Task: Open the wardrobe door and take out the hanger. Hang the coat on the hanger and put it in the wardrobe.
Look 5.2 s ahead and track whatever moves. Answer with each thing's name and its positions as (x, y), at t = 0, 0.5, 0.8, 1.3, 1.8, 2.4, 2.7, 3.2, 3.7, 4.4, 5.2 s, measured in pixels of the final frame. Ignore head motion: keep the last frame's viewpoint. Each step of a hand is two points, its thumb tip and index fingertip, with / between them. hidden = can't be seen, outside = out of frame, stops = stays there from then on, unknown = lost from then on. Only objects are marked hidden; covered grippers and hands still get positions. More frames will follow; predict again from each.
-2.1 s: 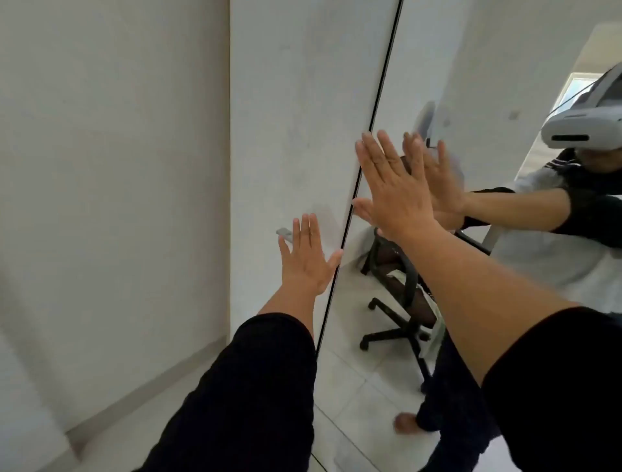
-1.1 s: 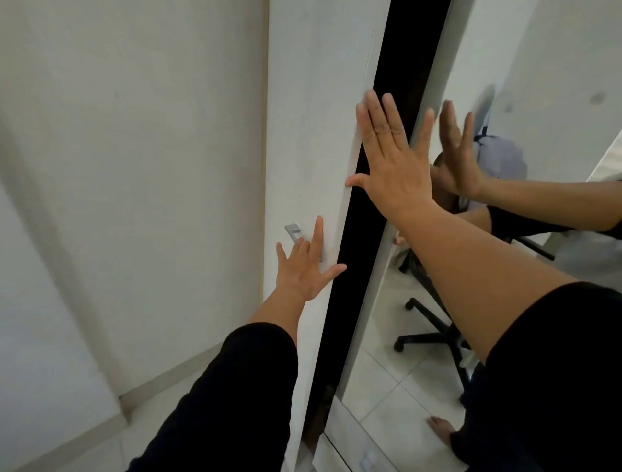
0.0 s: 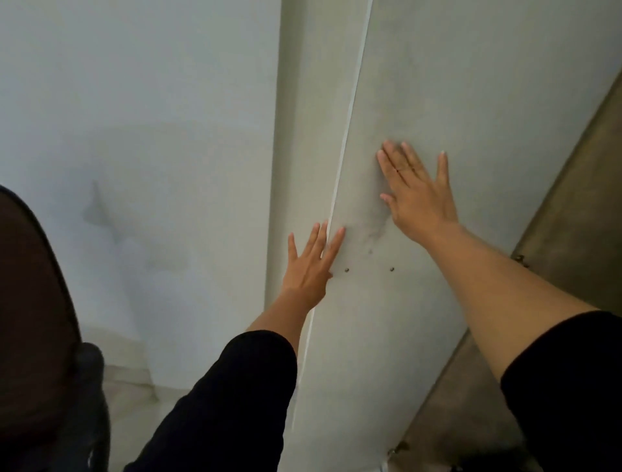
white wardrobe door: (432, 204) (429, 178) (437, 159) (422, 103) (550, 51) stops
green plastic hanger: outside outside outside outside outside outside outside outside outside (415, 72) (20, 128)
left hand: (327, 268)/(337, 225) (327, 230)/(325, 191) (351, 208)/(346, 172) (410, 163)/(413, 129) outside outside outside outside (568, 26)/outside (301, 38)/(309, 29) outside
right hand: (385, 193)/(383, 152) (384, 180)/(378, 151) (402, 185)/(397, 156) (517, 135)/(526, 95) outside outside outside outside outside (416, 140)/(475, 39) (77, 125)/(95, 119)

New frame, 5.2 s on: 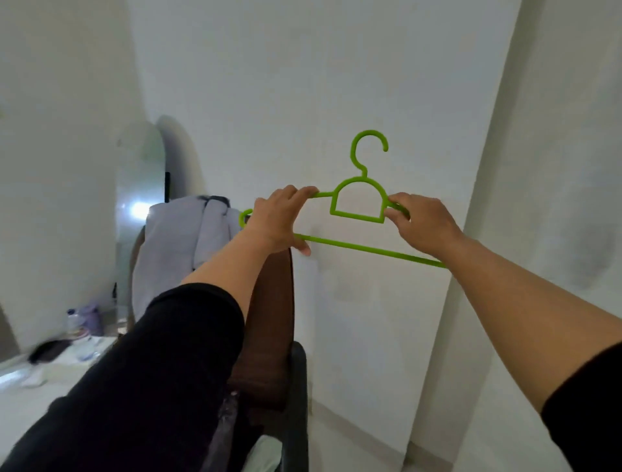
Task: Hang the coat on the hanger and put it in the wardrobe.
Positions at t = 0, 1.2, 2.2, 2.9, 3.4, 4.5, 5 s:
green plastic hanger: (358, 209) (261, 190) (187, 170) (163, 166) (207, 221) (59, 149) (91, 194)
gray jacket with dark stripe: (185, 248) (200, 249) (131, 265) (125, 347) (147, 359) outside (23, 406)
left hand: (312, 253)/(313, 191) (228, 217)/(221, 209) (91, 179)/(99, 163) (158, 249)/(153, 231) (148, 203)/(139, 210) (82, 250)/(63, 213) (39, 249)/(92, 224)
right hand: (385, 208)/(386, 202) (279, 202)/(269, 197) (169, 209)/(187, 174) (160, 206)/(168, 217) (179, 265)/(199, 246) (85, 186)/(93, 202) (98, 211)/(96, 206)

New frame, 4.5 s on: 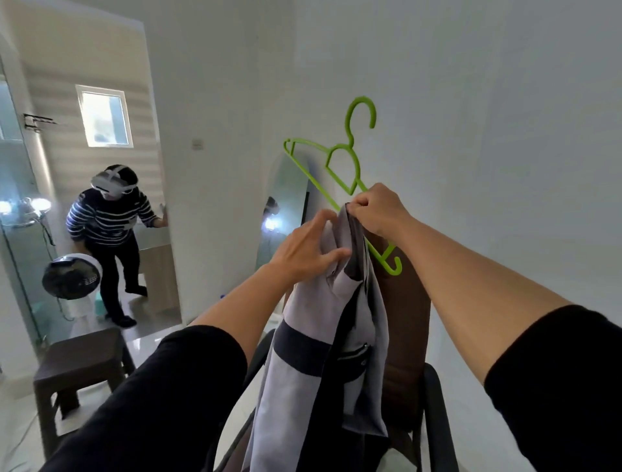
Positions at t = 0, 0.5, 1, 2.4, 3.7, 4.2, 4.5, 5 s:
green plastic hanger: (341, 179) (346, 210) (407, 249) (377, 235) (364, 240) (369, 234) (365, 232) (356, 256)
gray jacket with dark stripe: (316, 350) (313, 350) (316, 375) (333, 343) (338, 316) (341, 327) (340, 335) (350, 364)
left hand: (345, 250)/(333, 222) (309, 246)/(334, 232) (308, 269)/(316, 252) (360, 211)/(376, 210) (395, 215)/(379, 211) (385, 196)/(378, 185) (368, 195)/(354, 186) (365, 220)/(343, 229)
right hand: (351, 205)/(368, 217) (358, 223)/(353, 219) (443, 242)/(423, 231) (421, 233)/(401, 219) (396, 268)/(368, 242) (424, 256)/(423, 241) (433, 237)/(437, 216) (403, 238)/(401, 224)

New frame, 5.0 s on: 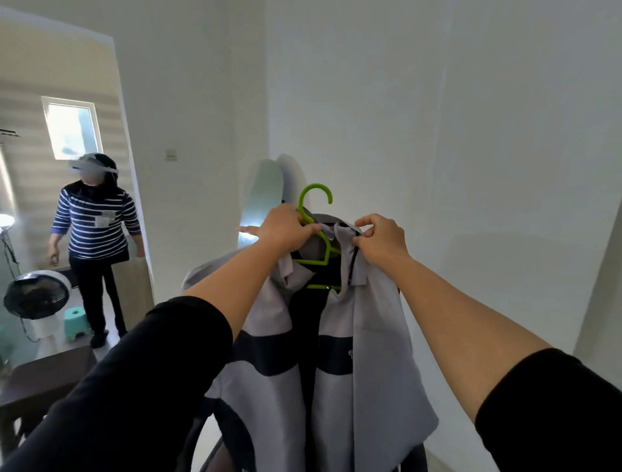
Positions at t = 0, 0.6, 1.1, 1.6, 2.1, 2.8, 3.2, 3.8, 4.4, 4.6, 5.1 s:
green plastic hanger: (315, 255) (312, 236) (316, 225) (335, 226) (374, 196) outside outside outside hidden hidden hidden
gray jacket with dark stripe: (311, 355) (306, 346) (317, 336) (328, 335) (350, 316) (614, 360) outside outside outside hidden hidden
left hand: (321, 221)/(303, 231) (316, 205)/(318, 206) (272, 226)/(255, 218) (330, 232)/(311, 258) (332, 182)/(327, 188) outside outside outside outside unknown
right hand: (356, 237)/(355, 224) (342, 229)/(336, 211) (356, 217)/(354, 207) (363, 220)/(361, 210) (397, 173)/(408, 142) outside outside outside unknown

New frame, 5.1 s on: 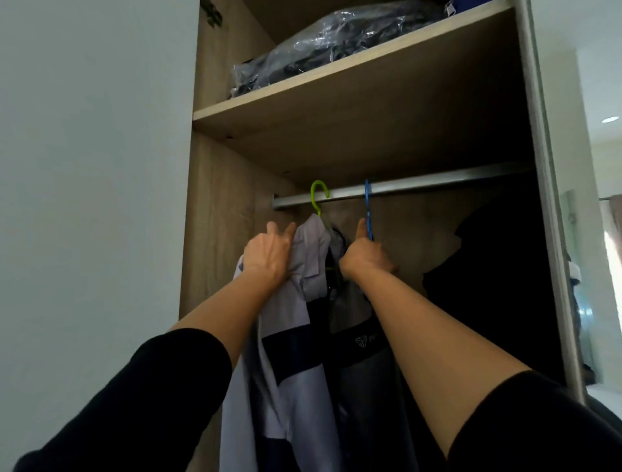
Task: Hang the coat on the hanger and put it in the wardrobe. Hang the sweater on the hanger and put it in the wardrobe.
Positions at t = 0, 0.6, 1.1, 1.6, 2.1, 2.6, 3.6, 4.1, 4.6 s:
gray jacket with dark stripe: (316, 350) (320, 340) (319, 402) (319, 402) (319, 402) (319, 402) hidden hidden hidden
blue plastic hanger: (369, 232) (368, 231) (346, 218) (249, 291) (36, 407) hidden hidden hidden hidden
left hand: (286, 253)/(292, 222) (297, 259)/(301, 225) (312, 179)/(305, 197) (248, 182)/(263, 201) (86, 176)/(126, 217) unknown
right hand: (350, 257)/(367, 218) (360, 246)/(361, 250) (341, 248)/(342, 251) (283, 283)/(308, 254) (139, 346)/(192, 390) unknown

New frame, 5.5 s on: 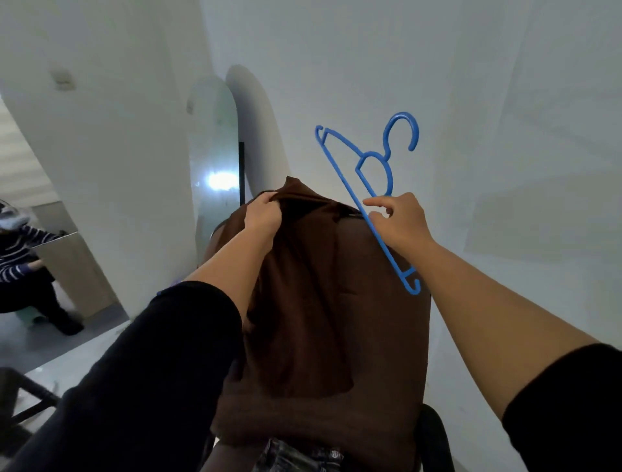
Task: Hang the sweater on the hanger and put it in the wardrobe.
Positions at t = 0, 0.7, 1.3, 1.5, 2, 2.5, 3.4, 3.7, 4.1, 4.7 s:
blue plastic hanger: (372, 182) (233, 169) outside (38, 292) (189, 307) (246, 237) (346, 209) (384, 183) (442, 249) (414, 314)
brown sweater: (296, 287) (149, 327) outside outside outside outside outside outside outside outside
left hand: (271, 201)/(281, 192) (66, 154)/(71, 127) (50, 376)/(87, 354) outside/(53, 293) (148, 434)/(199, 353) (166, 368)/(136, 366) (99, 198)/(210, 256) (137, 352)/(109, 269) (142, 278)/(162, 292) (136, 272)/(163, 263)
right hand: (373, 210)/(363, 199) (213, 229)/(229, 223) outside/(27, 306) outside/(112, 373) unknown

